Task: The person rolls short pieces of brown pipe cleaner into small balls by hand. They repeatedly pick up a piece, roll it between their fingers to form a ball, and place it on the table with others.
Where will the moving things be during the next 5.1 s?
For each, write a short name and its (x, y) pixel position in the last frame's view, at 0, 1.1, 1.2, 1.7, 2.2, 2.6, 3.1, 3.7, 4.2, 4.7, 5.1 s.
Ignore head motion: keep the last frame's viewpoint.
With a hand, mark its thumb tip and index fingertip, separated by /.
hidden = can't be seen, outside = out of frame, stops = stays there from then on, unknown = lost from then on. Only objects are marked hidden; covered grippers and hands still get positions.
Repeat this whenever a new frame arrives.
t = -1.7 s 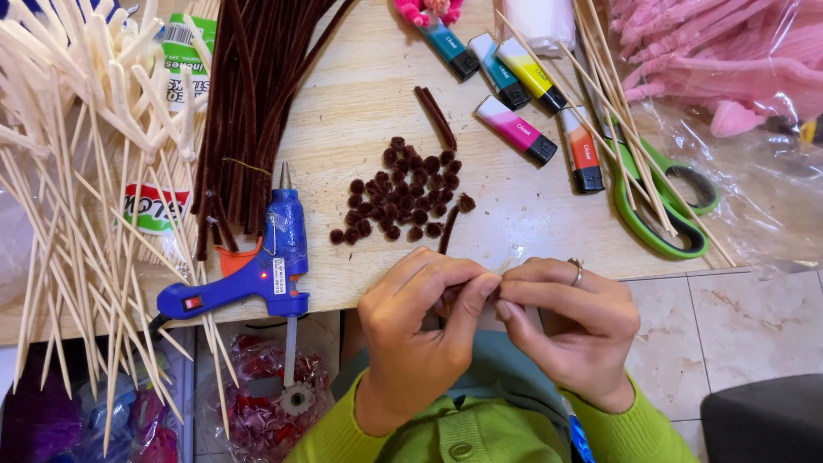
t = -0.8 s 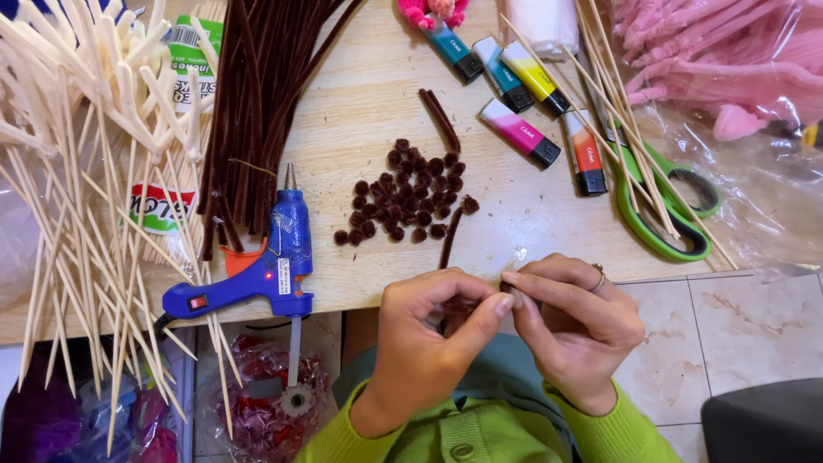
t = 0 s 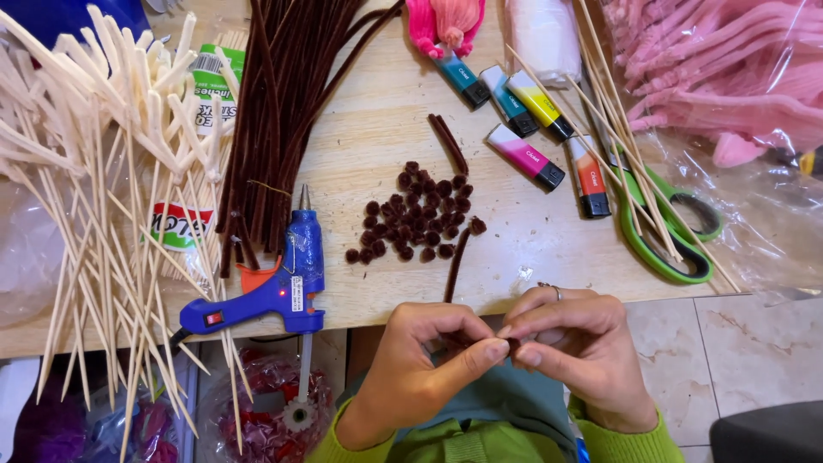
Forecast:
short brown pipe cleaner piece: (511, 345) (509, 355) (507, 357) (509, 370) (510, 377) (505, 373) (509, 339) (494, 309) (508, 310) (508, 315) (511, 348)
left hand: (506, 345)/(500, 360) (511, 342)/(501, 367) (510, 341)/(502, 369) (510, 354)/(501, 379) (514, 360)/(507, 379) (508, 355)/(505, 374) (527, 347)/(508, 339) (484, 306)/(485, 317) (498, 317)/(497, 311) (500, 321)/(493, 324) (502, 342)/(499, 342)
right hand: (514, 353)/(507, 336) (511, 355)/(512, 340) (512, 358)/(511, 340) (508, 376)/(513, 348) (517, 365)/(520, 345) (511, 357)/(518, 348) (512, 354)/(518, 331) (498, 324)/(509, 301) (517, 314)/(512, 302) (514, 319)/(507, 307) (523, 347)/(515, 343)

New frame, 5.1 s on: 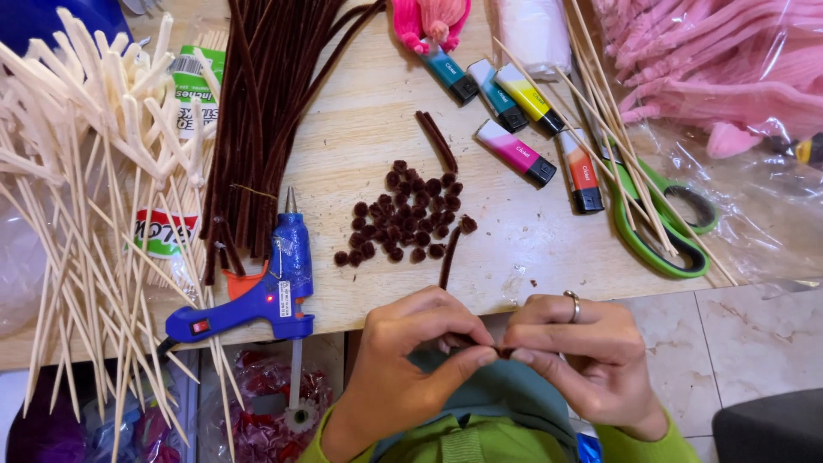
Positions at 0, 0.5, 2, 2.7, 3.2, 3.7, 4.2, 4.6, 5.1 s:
short brown pipe cleaner piece: (503, 351) (493, 320) (511, 340) (499, 321) (505, 334) (502, 315) (498, 309) (498, 331) (498, 322)
left hand: (493, 344)/(490, 345) (485, 320)/(486, 331) (501, 332)/(504, 325) (485, 318)/(490, 311) (493, 331)/(491, 335) (490, 313)/(495, 318) (501, 322)/(498, 305) (491, 325)/(496, 322) (490, 326)/(491, 328)
right hand: (515, 350)/(507, 345) (501, 338)/(490, 330) (520, 339)/(499, 341) (515, 326)/(506, 311) (520, 348)/(497, 316) (508, 321)/(506, 304) (510, 310)/(509, 305) (503, 337)/(500, 313) (498, 325)/(506, 322)

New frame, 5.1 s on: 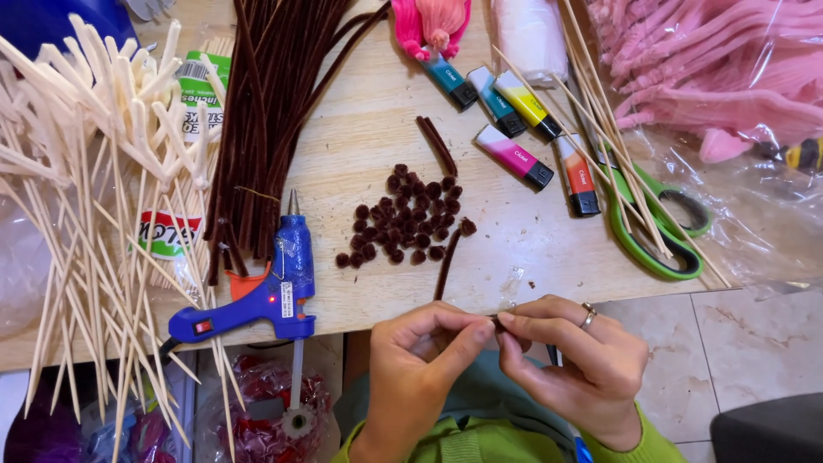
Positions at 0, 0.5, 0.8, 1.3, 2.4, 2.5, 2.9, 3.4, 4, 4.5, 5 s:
short brown pipe cleaner piece: (496, 323) (492, 333) (486, 335) (480, 332) (412, 269) (419, 271) stops
short brown pipe cleaner piece: (446, 265) (446, 265) (446, 265) (446, 265) (444, 257) (441, 261) (473, 295) (475, 331) (496, 338) (493, 352) (471, 342)
left hand: (489, 327)/(489, 329) (491, 345)/(488, 331) (491, 344)/(489, 329) (480, 334)/(481, 325) (401, 276)/(408, 257) (402, 276)/(401, 251) (480, 321)/(459, 291) (466, 345)/(476, 336) (496, 348)/(492, 350) (490, 360)/(493, 364) (491, 336)/(500, 324)
right hand: (496, 326)/(504, 323) (493, 335)/(505, 339) (495, 344)/(494, 338) (485, 355)/(487, 329) (445, 310)/(435, 283) (443, 332)/(438, 297) (488, 348)/(478, 339) (491, 363)/(510, 334) (507, 334)/(512, 338) (504, 365)/(499, 348) (510, 335)/(512, 325)

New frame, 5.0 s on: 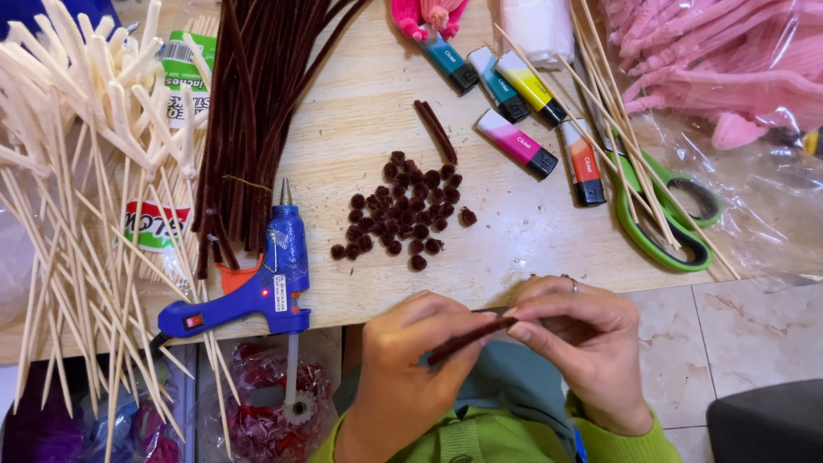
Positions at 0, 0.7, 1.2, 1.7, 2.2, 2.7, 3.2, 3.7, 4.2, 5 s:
short brown pipe cleaner piece: (469, 338) (473, 335) (469, 332) (462, 330) (444, 306) (456, 313) (496, 307) (488, 327) (490, 322) (468, 331)
left hand: (490, 330)/(499, 318) (491, 329)/(491, 333) (488, 327)/(492, 325) (487, 329)/(485, 333) (472, 300)/(476, 307) (471, 311)/(471, 321) (491, 318)/(488, 311) (484, 331)/(486, 361) (487, 335)/(496, 330) (464, 327)/(472, 342)
right hand: (509, 328)/(512, 317) (512, 345)/(502, 323) (510, 323)/(510, 309) (512, 325)/(511, 316) (498, 300)/(478, 289) (497, 307)/(475, 293) (517, 304)/(511, 299) (506, 326)/(486, 314) (503, 323)/(501, 312) (485, 327)/(475, 312)

